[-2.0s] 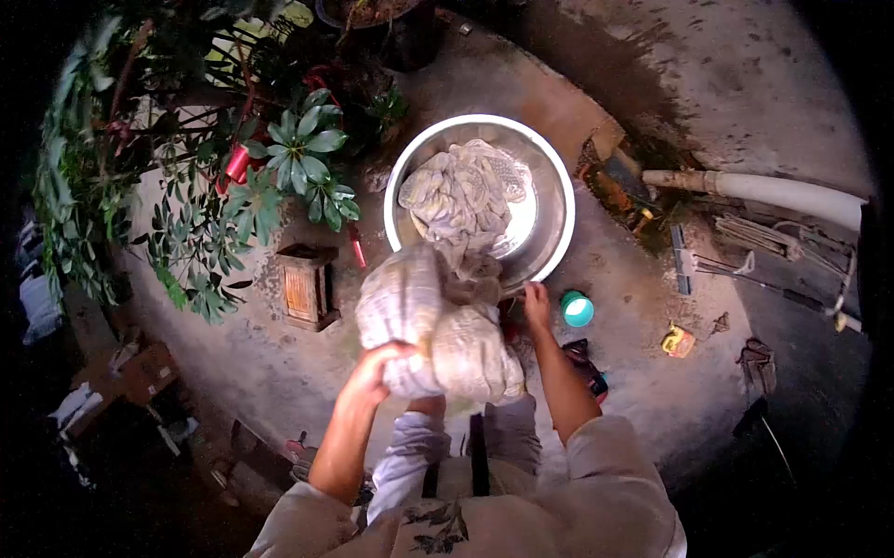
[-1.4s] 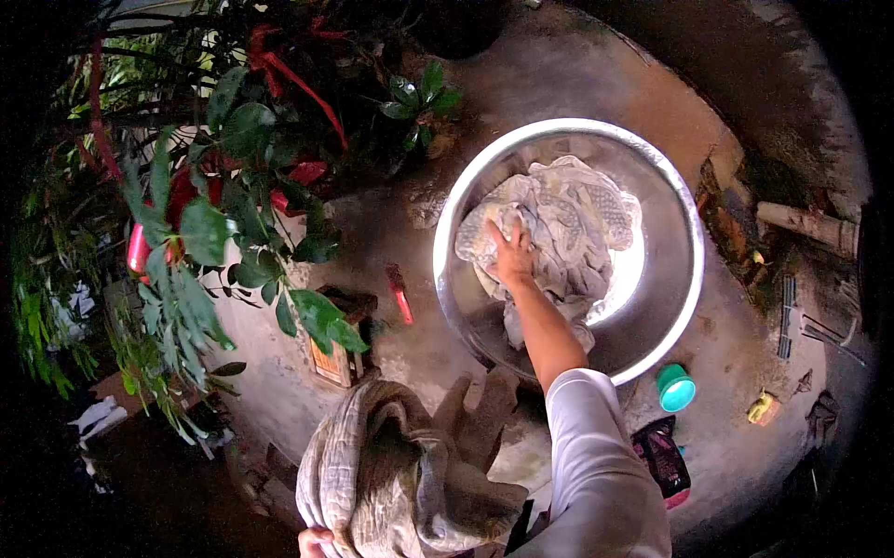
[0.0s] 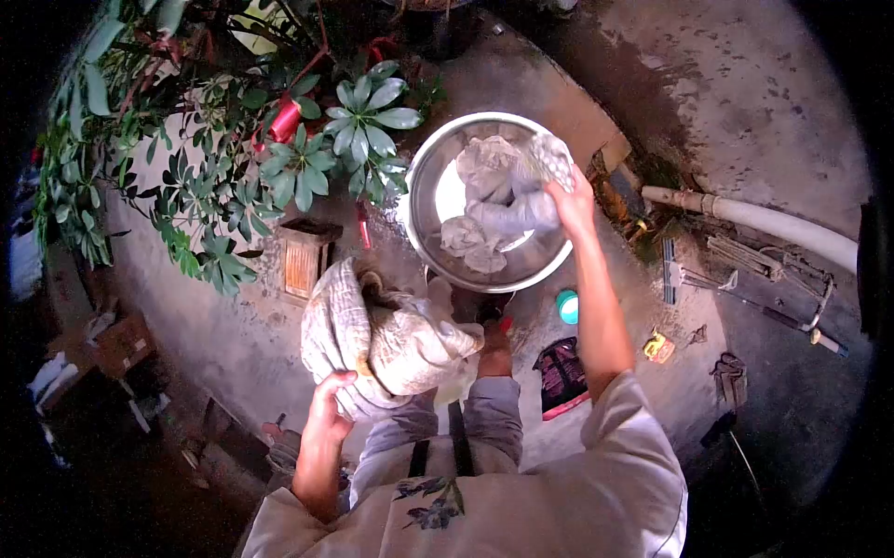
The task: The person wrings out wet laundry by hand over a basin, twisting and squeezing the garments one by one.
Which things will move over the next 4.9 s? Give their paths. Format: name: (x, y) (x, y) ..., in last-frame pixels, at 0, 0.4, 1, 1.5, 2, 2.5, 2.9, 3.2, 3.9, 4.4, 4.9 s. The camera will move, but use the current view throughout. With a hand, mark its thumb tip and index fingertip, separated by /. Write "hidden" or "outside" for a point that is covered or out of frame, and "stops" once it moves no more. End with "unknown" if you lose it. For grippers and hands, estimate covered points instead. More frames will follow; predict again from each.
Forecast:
beige striped towel: (384, 342) (367, 353) (363, 353) (389, 351) (390, 388) (418, 423) (615, 481) (597, 469) (443, 389) (402, 336) (403, 330)
small pale patterned towel: (472, 244) (472, 244) (489, 239) (557, 242) (587, 251) (627, 287) (557, 393) (511, 416) (366, 375) (345, 306) (355, 291)
left hand: (346, 376)/(363, 368) (314, 402)/(317, 389) (326, 379)/(331, 361) (330, 395)/(341, 370) (353, 410)/(372, 384) (402, 384)/(428, 368) (447, 385)/(518, 371) (503, 426)/(525, 398) (344, 420)/(368, 389) (370, 339)/(377, 325) (384, 319)/(389, 311)
right hand: (546, 185)/(556, 164) (499, 220)/(517, 207) (474, 239)/(484, 228) (573, 263)/(577, 249) (631, 271)/(628, 249) (688, 323)/(680, 266) (584, 510)/(577, 505) (503, 511)/(487, 505) (575, 335)/(570, 328) (466, 287)/(458, 289) (453, 296)/(461, 291)

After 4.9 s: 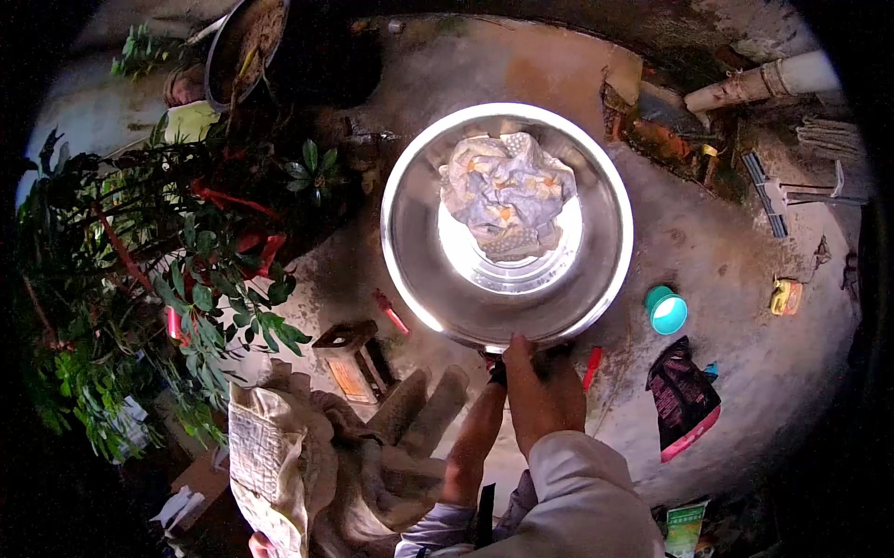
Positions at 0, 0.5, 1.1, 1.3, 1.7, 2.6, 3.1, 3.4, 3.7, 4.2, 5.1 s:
beige striped towel: (377, 467) (380, 460) (440, 444) (445, 428) (475, 377) (485, 297) (444, 293) (465, 285) stops
small pale patterned towel: (279, 460) (267, 471) (331, 460) (341, 445) (396, 381) (420, 289) (430, 250) (449, 245) (470, 239) (506, 230) (506, 230)
large lavender and yellow dotted towel: (507, 195) (506, 186) (506, 223) (511, 273) hidden hidden hidden hidden hidden hidden hidden
left hand: (306, 486)/(331, 465) (308, 470)/(331, 452) (261, 526)/(287, 502) (247, 557)/(276, 538) (251, 553)/(276, 537) (257, 540)/(277, 523) (375, 523)/(247, 462) unknown
right hand: (510, 353)/(519, 342) (486, 226)/(498, 178) (548, 269)/(547, 246) (568, 320)/(567, 273) unknown

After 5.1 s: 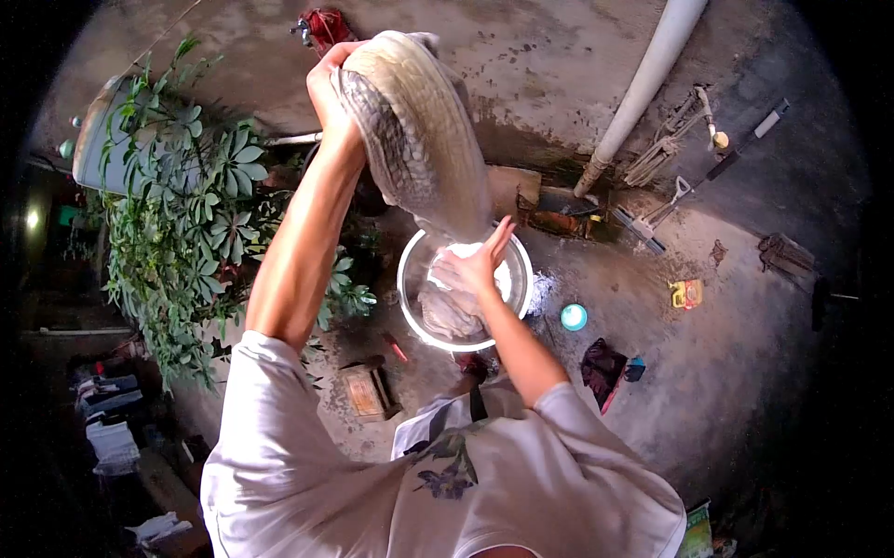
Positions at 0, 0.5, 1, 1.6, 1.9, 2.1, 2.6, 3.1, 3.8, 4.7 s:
large lavender and yellow dotted towel: (416, 133) (466, 125) (506, 186) (576, 161) (579, 159) (582, 156) (558, 142) (563, 122) (550, 133) (521, 128)
left hand: (357, 59)/(373, 51) (504, 44)/(507, 33) (426, 217)/(421, 180) (351, 352)/(350, 347) (345, 354)/(350, 351) (389, 329)/(398, 319) (511, 163)/(567, 182) (532, 136)/(551, 122) (530, 131)/(542, 124) (502, 119)/(510, 115)
right hand: (445, 253)/(512, 220) (504, 199)/(538, 152) (589, 145)/(576, 134) (613, 114)/(597, 103) (621, 97)/(608, 85) (624, 92)/(611, 79) (625, 93)/(601, 80) (592, 98)/(575, 93) (593, 143)/(589, 140) (547, 97)/(546, 113)

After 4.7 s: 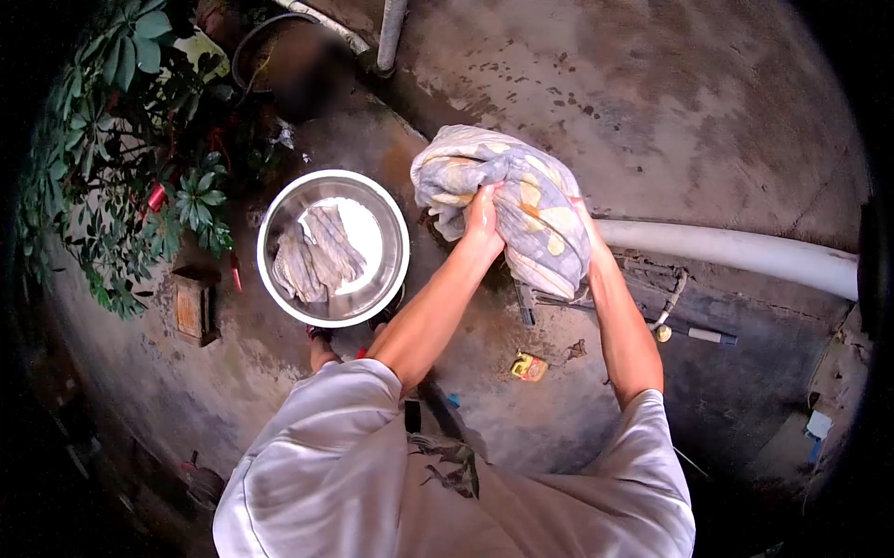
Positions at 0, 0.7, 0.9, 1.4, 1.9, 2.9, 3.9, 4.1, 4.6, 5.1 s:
large lavender and yellow dotted towel: (510, 202) (511, 187) (504, 201) (442, 246) (405, 276) (404, 226) (403, 236) (421, 228) (457, 214) (460, 204)
left hand: (500, 180)/(511, 177) (488, 160)/(512, 159) (480, 173)/(505, 173) (416, 222)/(441, 219) (370, 244)/(387, 247) (333, 227)/(341, 212) (409, 237)/(409, 203) (421, 230)/(411, 186) (468, 200)/(452, 180) (491, 200)/(480, 172)
right hand: (568, 200)/(547, 203) (568, 235)/(599, 204) (569, 236)/(578, 215) (495, 288)/(510, 261) (478, 239)/(437, 225) (561, 183)/(552, 170) (467, 198)/(452, 179) (478, 165)/(461, 164) (547, 232)/(510, 188) (512, 176)/(499, 159)

